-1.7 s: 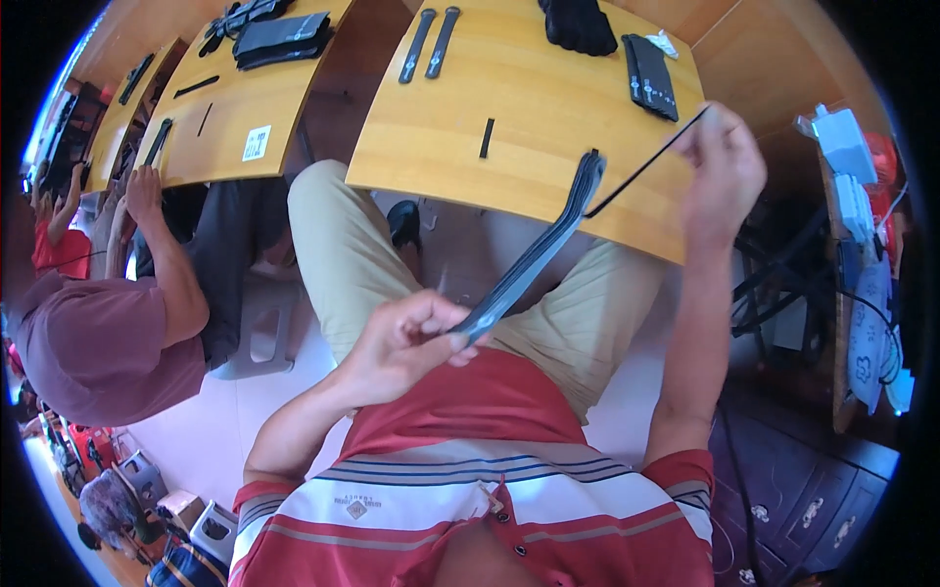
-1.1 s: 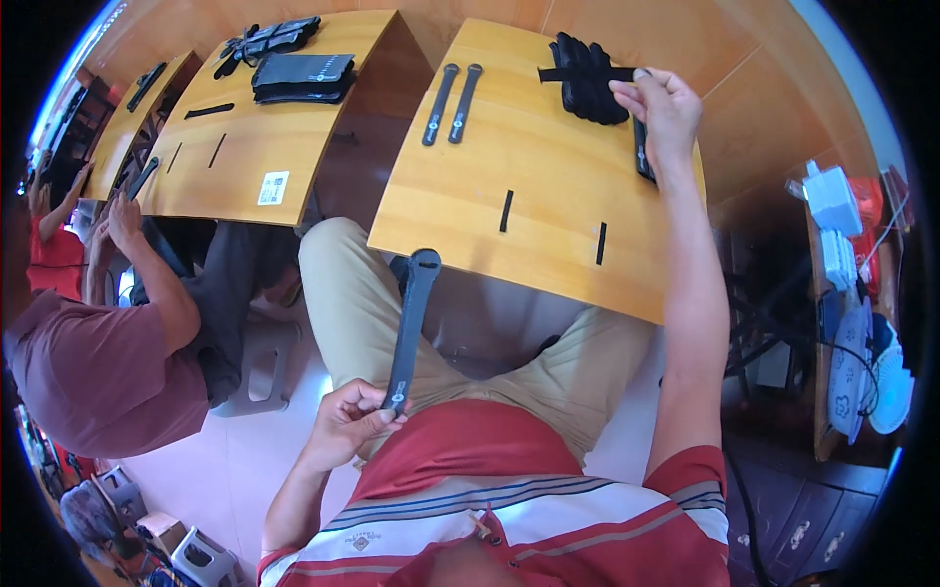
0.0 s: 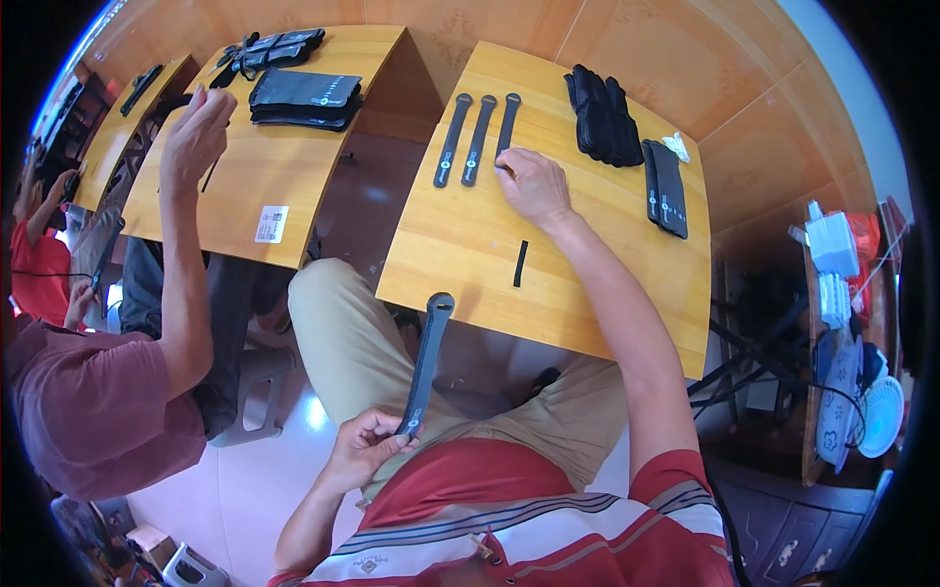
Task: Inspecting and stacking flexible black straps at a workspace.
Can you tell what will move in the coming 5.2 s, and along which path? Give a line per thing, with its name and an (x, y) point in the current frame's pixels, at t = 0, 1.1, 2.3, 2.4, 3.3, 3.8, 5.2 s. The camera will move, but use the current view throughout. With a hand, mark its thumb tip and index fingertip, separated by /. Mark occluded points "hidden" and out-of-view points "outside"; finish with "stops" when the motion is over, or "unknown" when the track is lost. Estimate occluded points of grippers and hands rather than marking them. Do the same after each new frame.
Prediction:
bundle of black straps: (426, 364) (446, 306) (490, 326) (490, 328) (507, 347) (504, 353) (506, 358)
black strap with white logo: (507, 129) (501, 148) stops
left hand: (403, 438)/(404, 429) (445, 416)/(428, 407) (505, 432)/(498, 421) (506, 432)/(499, 421) (524, 443)/(516, 427) (522, 445)/(514, 431) (512, 445)/(504, 429)
right hand: (504, 168)/(506, 166) (475, 381)/(484, 365) (529, 429)/(530, 417) (529, 429)/(531, 418) (532, 447)/(542, 418) (534, 447)/(535, 420) (526, 437)/(539, 437)

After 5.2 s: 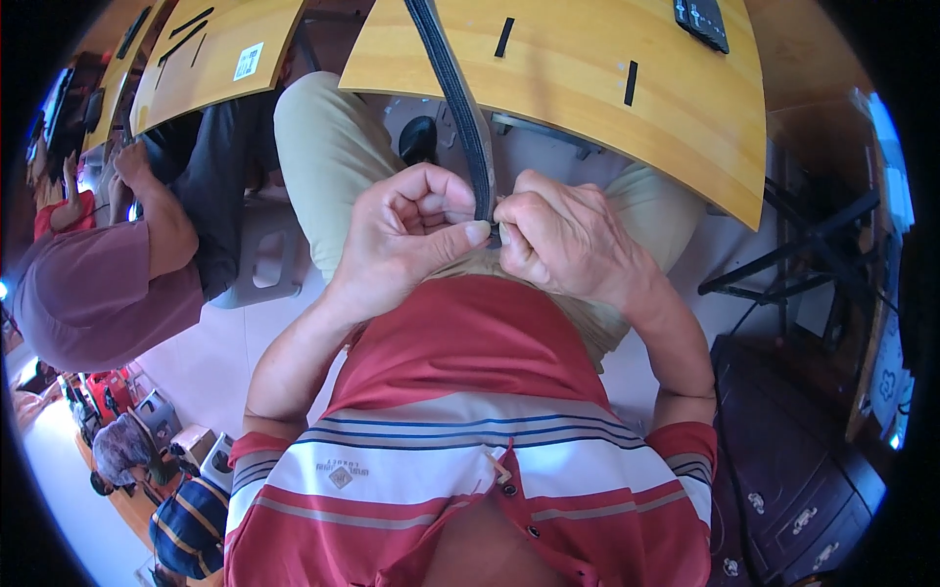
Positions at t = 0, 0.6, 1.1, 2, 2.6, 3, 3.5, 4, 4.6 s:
bundle of black straps: (463, 106) (521, 111) (545, 117) (505, 87) (497, 84) (516, 106) (468, 168) (433, 136) (442, 137)
left hand: (479, 230)/(467, 205) (483, 247)/(478, 209) (465, 247)/(471, 218) (484, 219)/(478, 199) (476, 229)/(468, 208) (485, 225)/(504, 217) (411, 269)/(425, 268) (392, 231)/(407, 232) (398, 224)/(414, 223)
right hand: (508, 229)/(519, 222) (501, 245)/(519, 238) (517, 237)/(522, 226) (508, 213)/(507, 200) (487, 222)/(497, 206) (497, 216)/(506, 207) unknown

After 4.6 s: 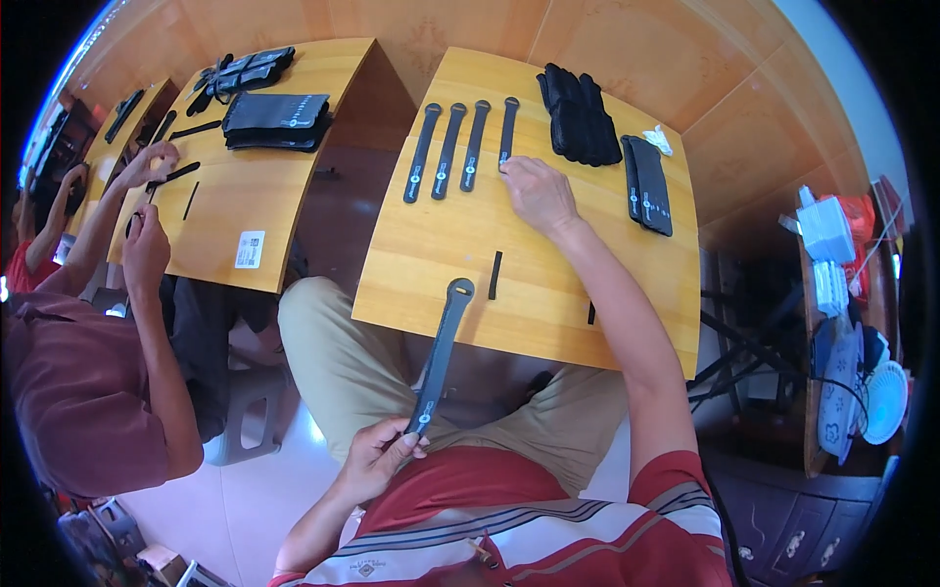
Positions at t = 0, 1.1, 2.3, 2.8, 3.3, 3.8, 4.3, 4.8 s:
bundle of black straps: (441, 360) (448, 359) (540, 346) (506, 376) (525, 381) (504, 370) (510, 368) (494, 370)
black strap with white logo: (508, 134) (497, 135) (498, 159) stops
left hand: (412, 437)/(423, 434) (417, 439)/(429, 432) (506, 436)/(518, 416) (514, 454)/(507, 440) stops
right hand: (510, 175)/(509, 171) (492, 184)/(498, 182) (540, 380)/(538, 347) (527, 466)/(537, 448) (538, 462)/(545, 455) (539, 451)/(539, 447) (534, 458)/(542, 449) (532, 455)/(536, 449)

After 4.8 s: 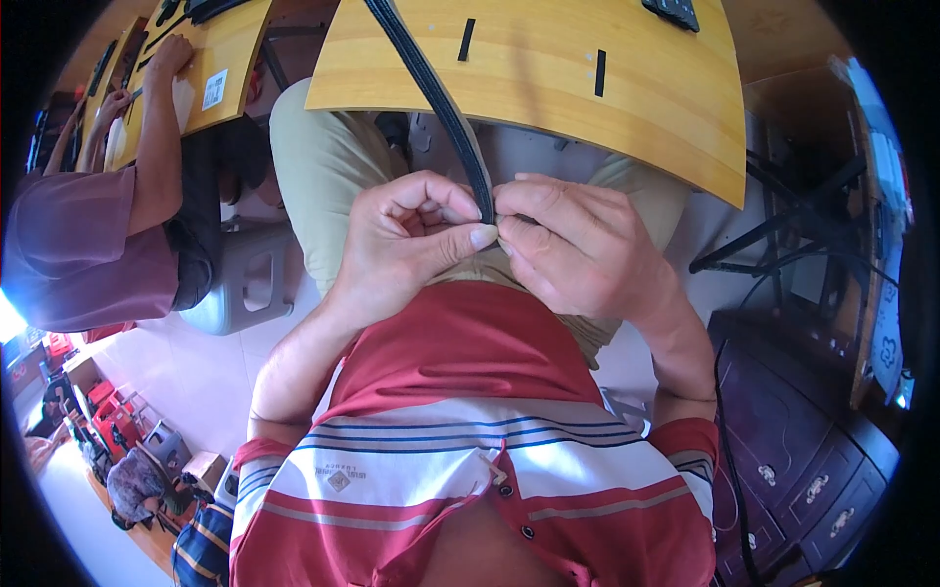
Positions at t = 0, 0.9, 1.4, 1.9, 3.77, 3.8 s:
bundle of black straps: (444, 106) (534, 104) (562, 133) (566, 139) (525, 127) (527, 127)
left hand: (486, 234)/(477, 217) (486, 227)/(491, 182) (494, 238)/(509, 184) (489, 237)/(502, 188) (490, 247)/(504, 226) (487, 247)/(501, 228)

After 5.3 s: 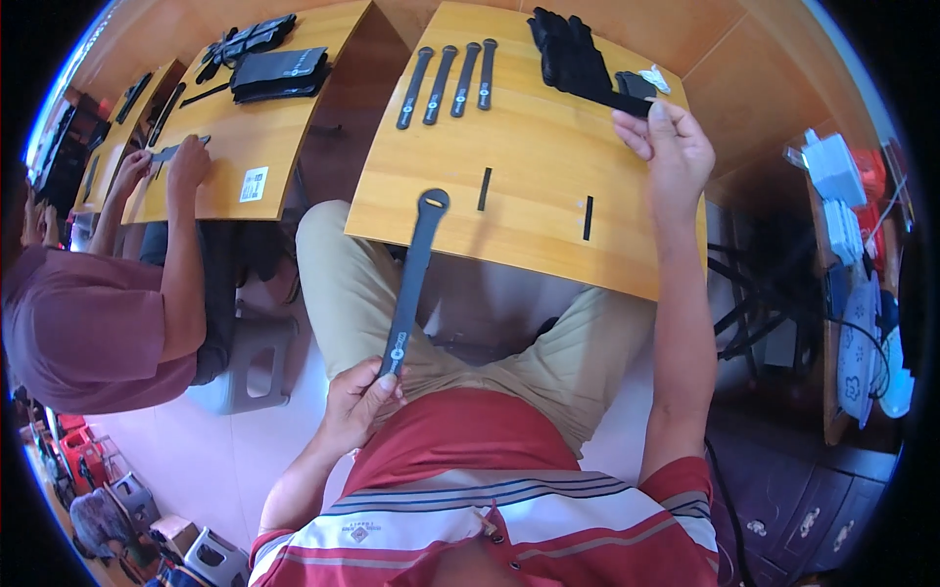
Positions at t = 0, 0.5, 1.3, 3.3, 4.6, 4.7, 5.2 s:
bundle of black straps: (411, 286) (340, 270) (367, 252) (545, 227) (488, 267) (484, 266) (478, 264)
black strap with white logo: (605, 97) (428, 185) (671, 170) (690, 190) stops
left hand: (394, 382)/(406, 379) (350, 363)/(367, 354) (374, 343)/(384, 331) (537, 334)/(533, 317) (518, 355)/(513, 347) stops
right hand: (658, 104)/(643, 102) (476, 191)/(475, 185) (734, 197)/(722, 190) (557, 326)/(577, 307) (533, 361)/(533, 344) stops

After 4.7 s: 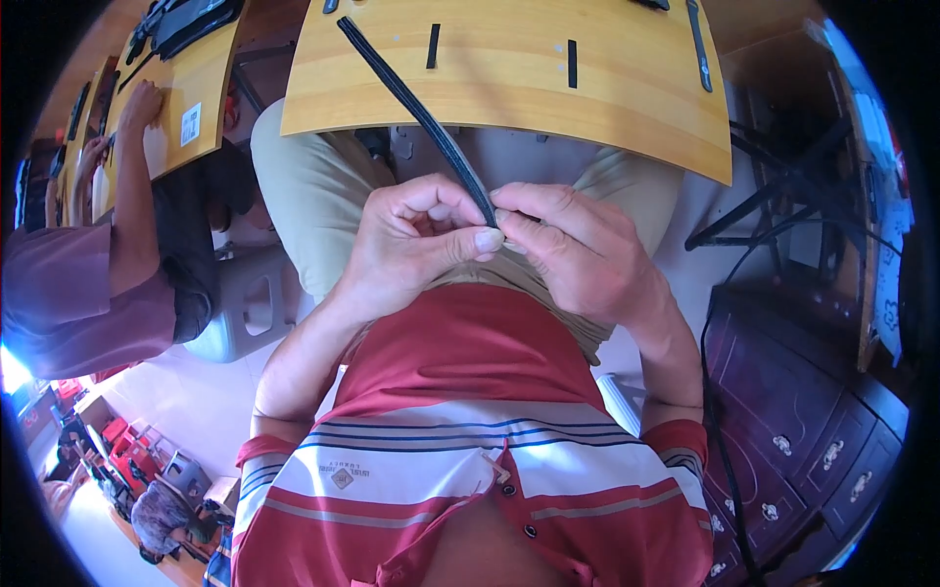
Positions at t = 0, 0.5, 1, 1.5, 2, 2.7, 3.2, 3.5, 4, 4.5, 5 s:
bundle of black straps: (429, 125) (418, 123) (458, 133) (506, 167) (511, 154) (511, 163) (511, 147) (532, 123) (557, 237) (471, 184) (493, 167)
black strap with white logo: hidden hidden hidden hidden hidden hidden hidden hidden (738, 157) (755, 60) (682, 81)
left hand: (490, 235)/(482, 226) (487, 239)/(478, 226) (498, 264)/(490, 244) (495, 277)/(491, 228) (480, 276)/(476, 247) (478, 263)/(465, 249) (499, 261)/(480, 238) (493, 259)/(502, 236) (454, 303)/(465, 297) (411, 278)/(420, 274) (430, 262)/(436, 256)
right hand: (516, 243)/(509, 220) (518, 243)/(510, 220) (518, 258)/(532, 254) (506, 271)/(520, 262) (499, 275)/(508, 262) (479, 293)/(506, 250) (504, 260)/(514, 240) (515, 261)/(516, 242) (819, 140)/(807, 127) (789, 88)/(782, 79) (682, 137)/(682, 127)

